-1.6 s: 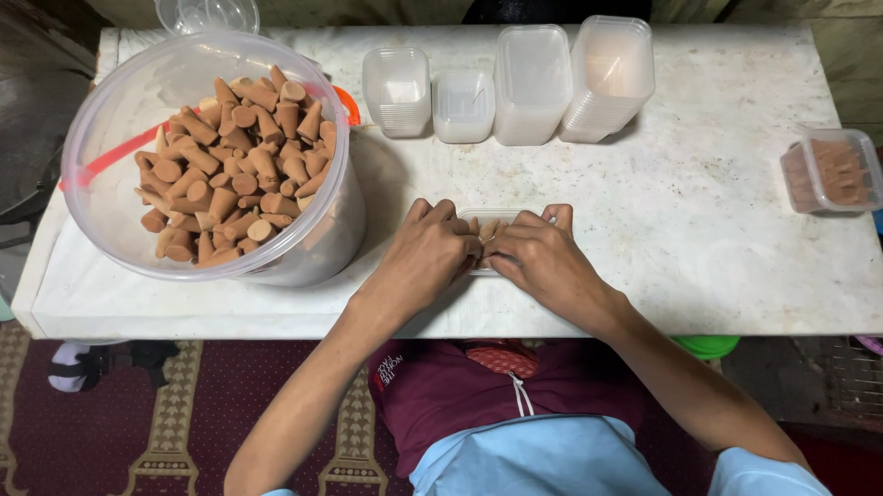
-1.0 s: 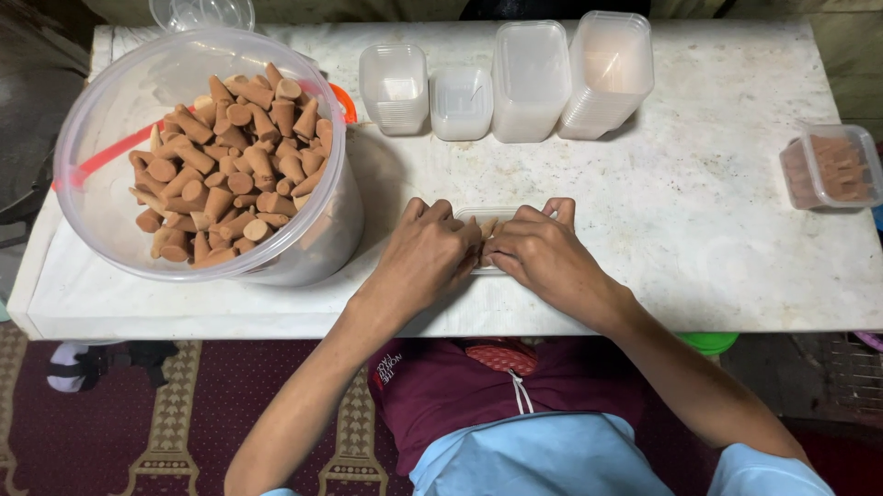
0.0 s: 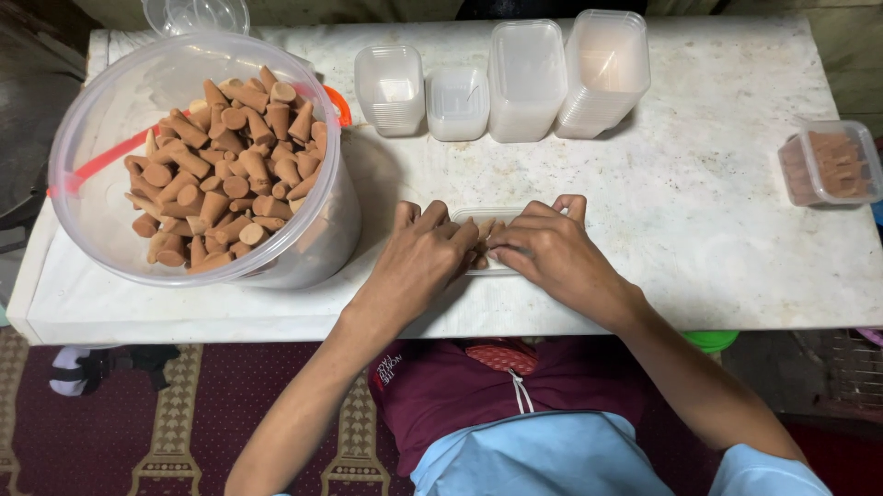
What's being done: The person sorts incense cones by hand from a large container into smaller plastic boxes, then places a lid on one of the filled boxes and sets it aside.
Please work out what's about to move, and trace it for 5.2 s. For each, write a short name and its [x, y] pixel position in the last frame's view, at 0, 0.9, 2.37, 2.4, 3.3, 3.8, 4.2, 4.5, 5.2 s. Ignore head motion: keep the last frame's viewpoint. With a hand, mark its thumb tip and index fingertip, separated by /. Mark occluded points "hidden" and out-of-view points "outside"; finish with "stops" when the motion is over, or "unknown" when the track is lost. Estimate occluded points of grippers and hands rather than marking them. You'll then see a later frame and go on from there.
left hand: [463, 255]/[469, 233] [469, 251]/[473, 247] [117, 161]/[148, 104] [115, 165]/[148, 106] [100, 143]/[123, 98] [131, 153]/[136, 144] [73, 182]/[83, 209] [107, 198]/[86, 212] [81, 156]/[85, 167]
right hand: [493, 253]/[493, 249] [506, 236]/[507, 231] [252, 135]/[215, 110] [252, 136]/[225, 111] [274, 112]/[237, 112] [265, 118]/[266, 117] [250, 119]/[258, 120] [248, 126]/[263, 125] [249, 138]/[253, 119]

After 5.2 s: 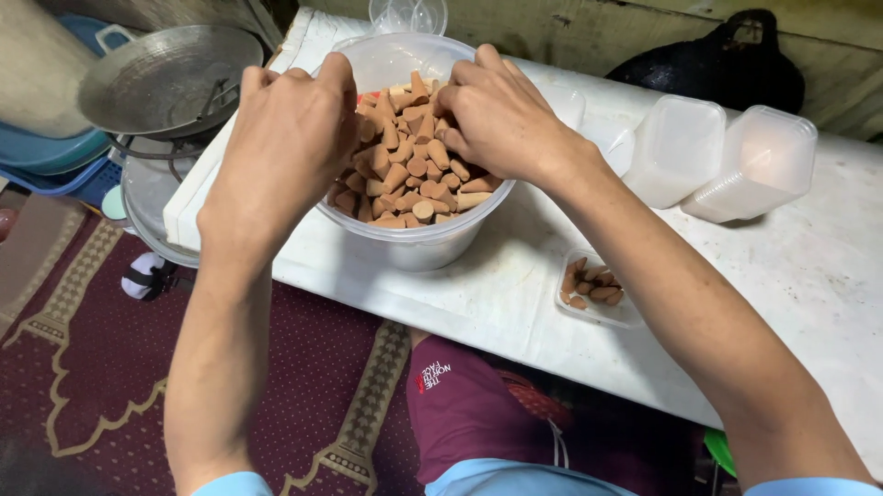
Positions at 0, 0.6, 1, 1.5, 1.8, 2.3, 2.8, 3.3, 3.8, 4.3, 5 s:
slender tan incense cone: hidden hidden [444, 141] [381, 106] [376, 106] [380, 111] [378, 109] [378, 108] [372, 102] stops
light tan incense cone: [424, 209] [424, 209] [424, 209] [424, 209] [424, 209] [424, 209] [424, 209] [424, 209] [408, 220] [434, 214] [432, 207]
left hand: [338, 104]/[336, 114] [411, 154]/[404, 133] [452, 155]/[450, 103] [396, 120]/[386, 99] [382, 114]/[380, 114] [384, 123]/[372, 120] [387, 119]/[379, 108] [392, 117]/[378, 100] [384, 115]/[370, 97] stops
right hand: [440, 129]/[444, 114] [433, 133]/[439, 120] [495, 148]/[487, 127] [485, 75]/[473, 59] [498, 115]/[488, 122] [500, 106]/[508, 124] [471, 106]/[459, 96] [469, 102]/[462, 95] [409, 219]/[373, 218] [444, 192]/[398, 188] [452, 203]/[396, 172]

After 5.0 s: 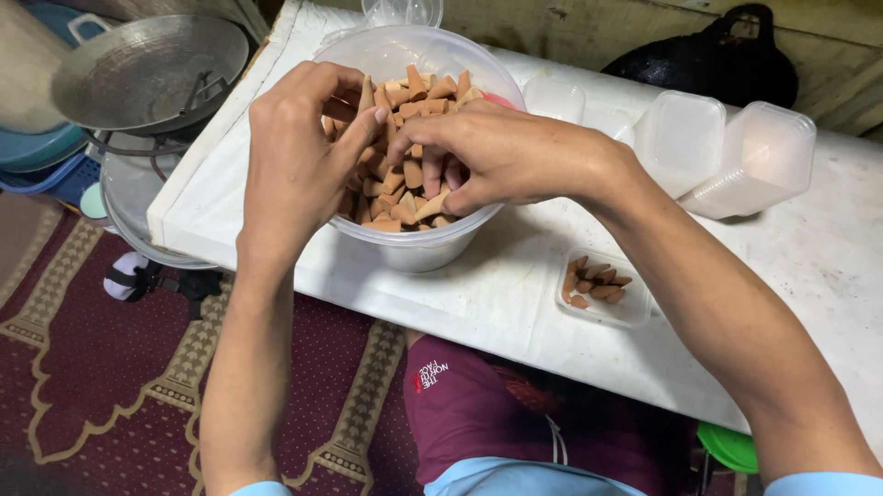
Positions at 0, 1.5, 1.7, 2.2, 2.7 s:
slender tan incense cone: [366, 96] [634, 279] [635, 298] [616, 298] [611, 304]
light tan incense cone: [432, 207] [681, 278] [663, 294] [625, 307] [619, 308]
left hand: [381, 107]/[366, 93] [637, 288]/[639, 277] [639, 307]/[645, 297] [609, 301]/[610, 302] [605, 306]/[616, 298]
right hand: [453, 203]/[395, 171] [698, 280]/[704, 265] [683, 300]/[680, 286] [637, 306]/[636, 299] [633, 314]/[630, 303]

